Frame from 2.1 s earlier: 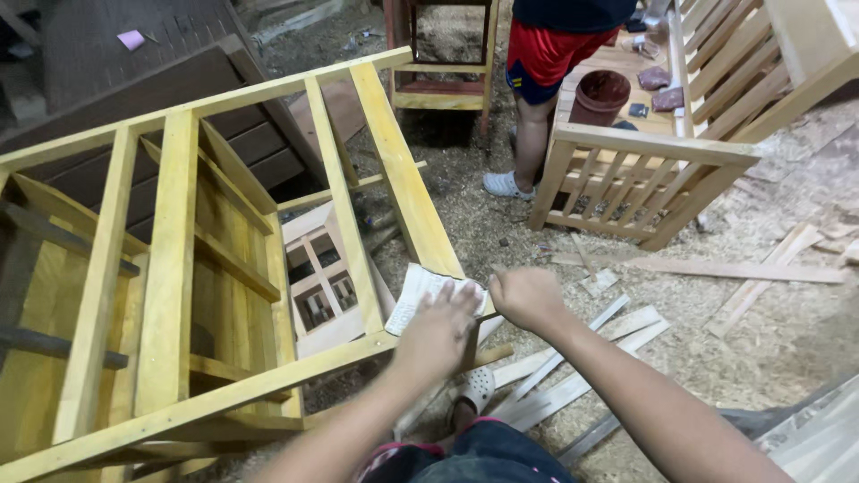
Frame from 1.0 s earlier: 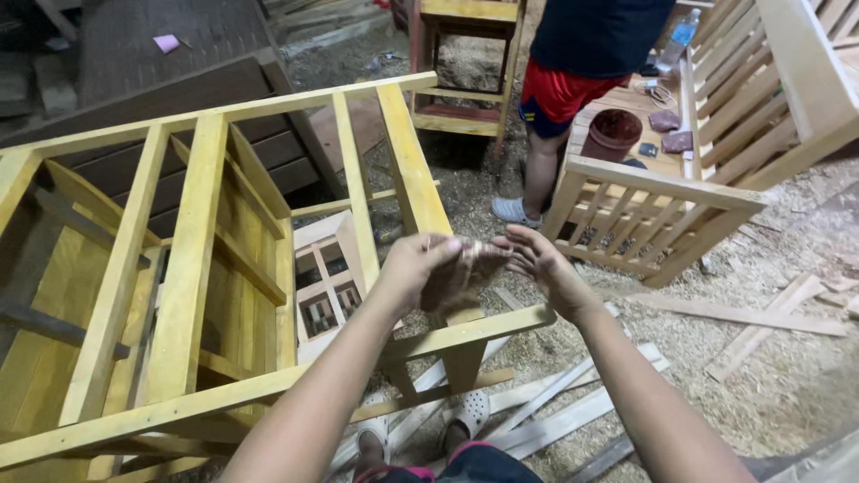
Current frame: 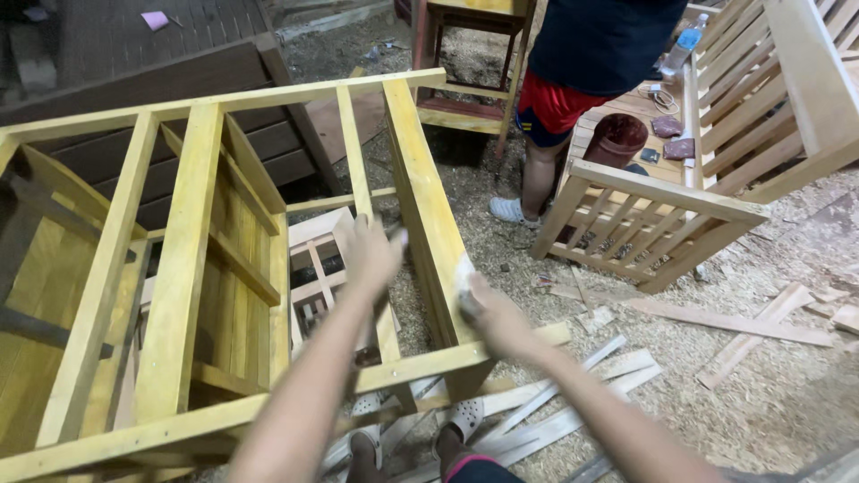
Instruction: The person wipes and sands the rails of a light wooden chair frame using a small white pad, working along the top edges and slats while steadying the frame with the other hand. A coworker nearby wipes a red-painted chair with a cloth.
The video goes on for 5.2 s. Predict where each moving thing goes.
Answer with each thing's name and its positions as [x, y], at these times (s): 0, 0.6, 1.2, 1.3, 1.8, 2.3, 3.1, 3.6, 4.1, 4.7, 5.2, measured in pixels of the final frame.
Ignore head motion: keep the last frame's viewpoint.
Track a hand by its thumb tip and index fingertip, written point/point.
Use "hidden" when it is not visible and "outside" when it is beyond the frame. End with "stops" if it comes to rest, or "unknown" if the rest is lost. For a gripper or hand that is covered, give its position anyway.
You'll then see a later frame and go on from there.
white-backed sandpaper sheet: [466, 284] [469, 295] [490, 295] [464, 235] [443, 217] [455, 284] [444, 239] [474, 271] [493, 306] [454, 218] [455, 212]
left hand: [403, 228]/[378, 211] [404, 254]/[380, 221] [405, 250]/[388, 228] [405, 251]/[389, 233] [403, 247]/[392, 239] [396, 249]/[387, 237] [386, 264]/[390, 233] [391, 252]/[396, 234] [399, 252]/[399, 234] [389, 269]/[380, 229] [376, 181]/[353, 142]
right hand: [491, 301]/[477, 268] [485, 335]/[464, 295] [474, 265]/[472, 257] [483, 249]/[468, 229] [445, 237]/[450, 209] [453, 303]/[468, 263] [439, 266]/[452, 233] [438, 303]/[430, 277] [452, 329]/[443, 321] [425, 243]/[417, 232] [420, 234]/[416, 225]

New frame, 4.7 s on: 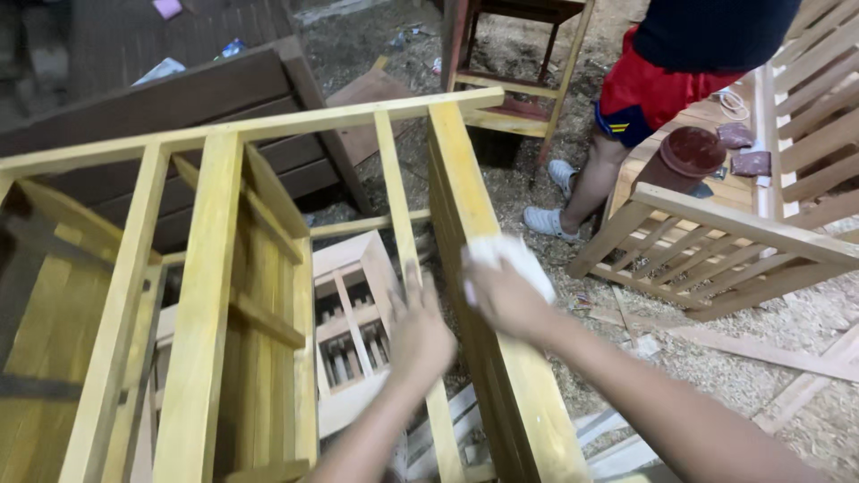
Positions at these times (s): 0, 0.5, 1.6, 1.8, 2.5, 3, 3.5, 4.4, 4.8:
white-backed sandpaper sheet: [510, 266] [511, 258] [490, 187] [471, 134] [496, 194] [521, 262] [514, 247] [488, 160] [471, 151]
left hand: [432, 320]/[421, 271] [413, 208]/[388, 161] [405, 184]/[402, 141] [410, 187]/[407, 146] [409, 189]/[411, 148] [412, 190]/[415, 153] [412, 191]/[415, 156] [419, 193]/[422, 163] [420, 193]/[421, 167]
right hand: [476, 294]/[465, 278] [470, 284]/[464, 270] [450, 201]/[447, 185] [431, 149]/[433, 141] [452, 205]/[449, 186] [481, 280]/[472, 269] [476, 262]/[466, 248] [449, 172]/[448, 156] [473, 166]/[478, 159]

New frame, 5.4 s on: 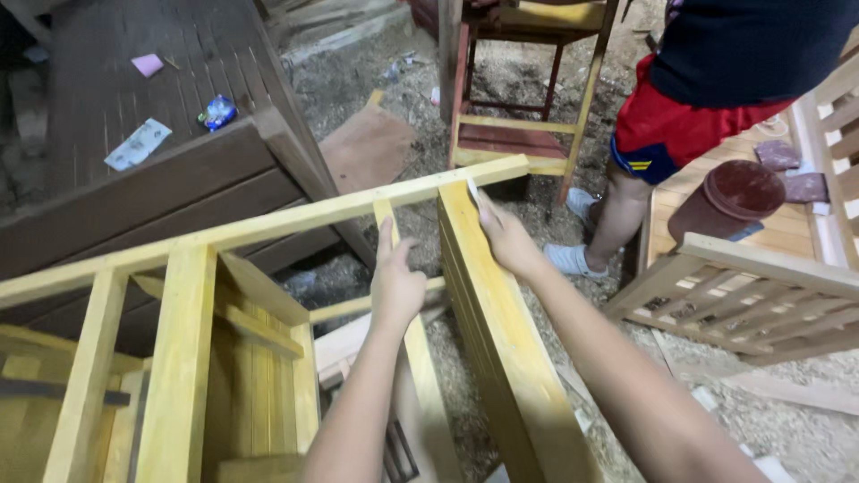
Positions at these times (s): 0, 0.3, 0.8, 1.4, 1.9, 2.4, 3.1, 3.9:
white-backed sandpaper sheet: [474, 192] [471, 192] [468, 192] [475, 197] [474, 205] [486, 228] [508, 286] [483, 237]
left hand: [412, 278]/[418, 242] [412, 279]/[417, 245] [415, 274]/[412, 242] [434, 261]/[401, 216] [437, 259]/[403, 215] [432, 257]/[401, 216] [435, 265]/[402, 225] [444, 292]/[410, 250]
right hand: [484, 218]/[476, 202] [479, 216]/[473, 199] [479, 215]/[478, 194] [486, 228]/[482, 205] [485, 230]/[482, 209] [502, 257]/[497, 232] [524, 323]/[515, 283] [494, 268]/[496, 233]

